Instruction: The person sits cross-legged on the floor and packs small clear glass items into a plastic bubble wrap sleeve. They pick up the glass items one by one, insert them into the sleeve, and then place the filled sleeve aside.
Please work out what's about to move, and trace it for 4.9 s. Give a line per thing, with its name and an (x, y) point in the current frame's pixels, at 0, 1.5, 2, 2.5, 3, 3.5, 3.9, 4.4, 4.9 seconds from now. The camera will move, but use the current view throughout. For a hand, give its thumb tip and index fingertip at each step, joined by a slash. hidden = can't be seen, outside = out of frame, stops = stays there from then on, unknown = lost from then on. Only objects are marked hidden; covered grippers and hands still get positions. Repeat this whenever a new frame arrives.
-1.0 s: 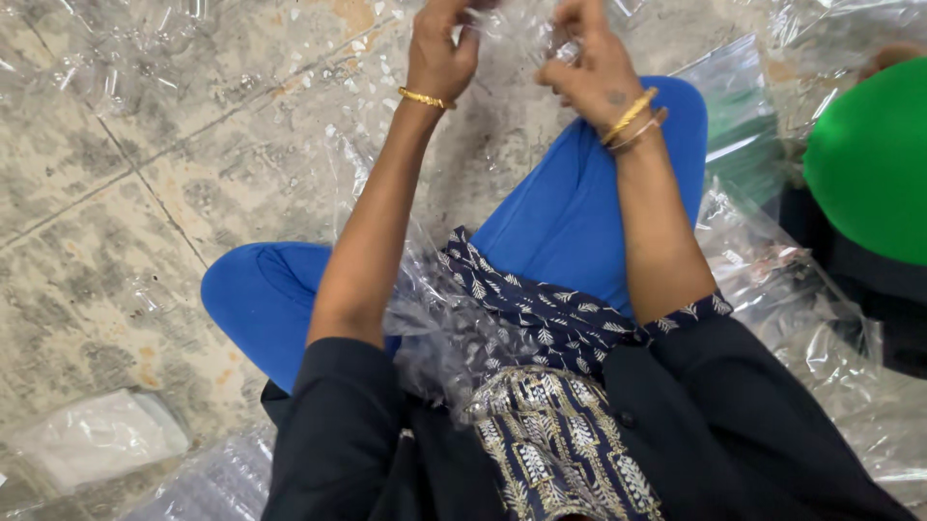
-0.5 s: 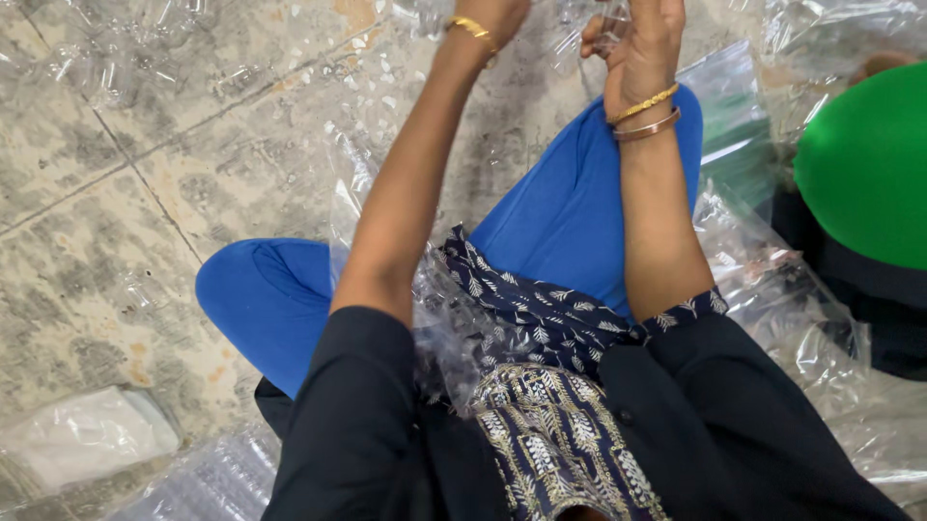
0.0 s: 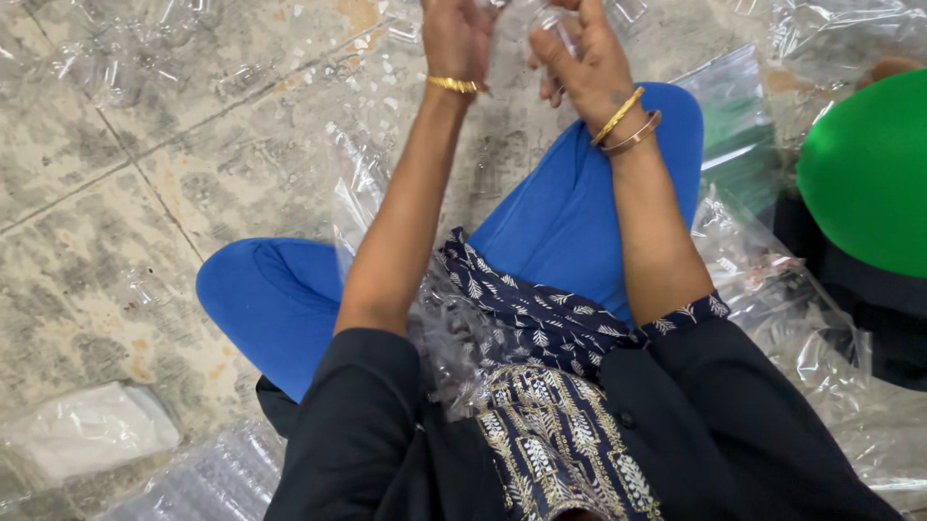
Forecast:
stack of clear cylindrical pieces: (547, 32) (590, 17) (561, 35) (602, 16) (618, 20) (579, 24) (553, 47) (372, 171) (349, 262)
clear plastic sleeve: (427, 297) (427, 297) (427, 297) (427, 297) (427, 297) (427, 297) (427, 297) (427, 297) (429, 261)
right hand: (540, 31)/(549, 3) outside outside outside outside outside (595, 5)/(516, 45) (426, 208)/(434, 154) (504, 349)/(476, 342)

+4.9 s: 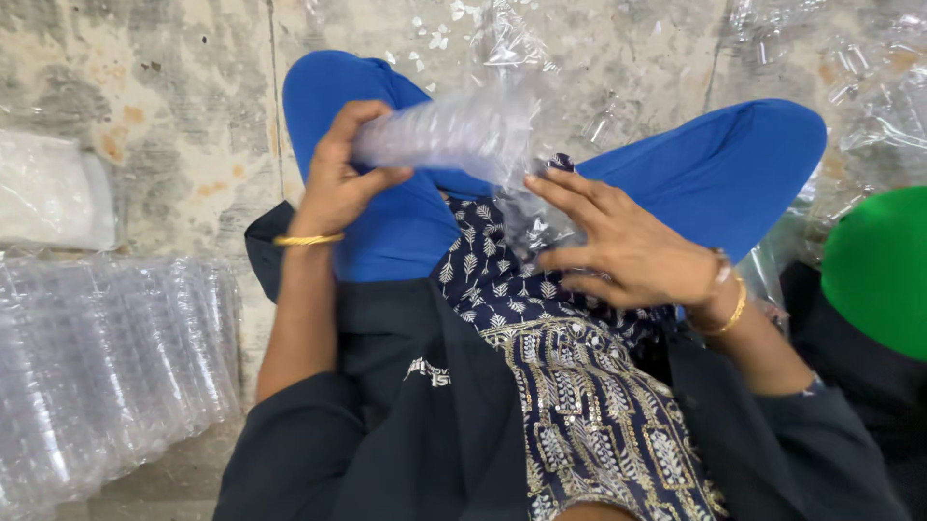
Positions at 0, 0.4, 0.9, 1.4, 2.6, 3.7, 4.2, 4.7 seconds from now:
stack of clear cylindrical pieces: (442, 133) (440, 197) (387, 153) (414, 121) (509, 129) stops
clear plastic sleeve: (524, 166) (534, 107) (433, 109) (444, 112) (453, 191) (477, 159) stops
small clear cylindrical piece: hidden hidden hidden hidden hidden (607, 50) (609, 25) (641, 14)
left hand: (410, 176)/(392, 121) (370, 239)/(355, 187) (358, 228)/(329, 174) (408, 185)/(398, 156) (411, 259)/(421, 238) unknown
right hand: (569, 270)/(550, 251) (586, 129)/(525, 80) (406, 204)/(325, 148) (365, 229)/(272, 164) (382, 209)/(361, 152) (624, 19)/(644, 14) (634, 6)/outside (622, 45)/outside

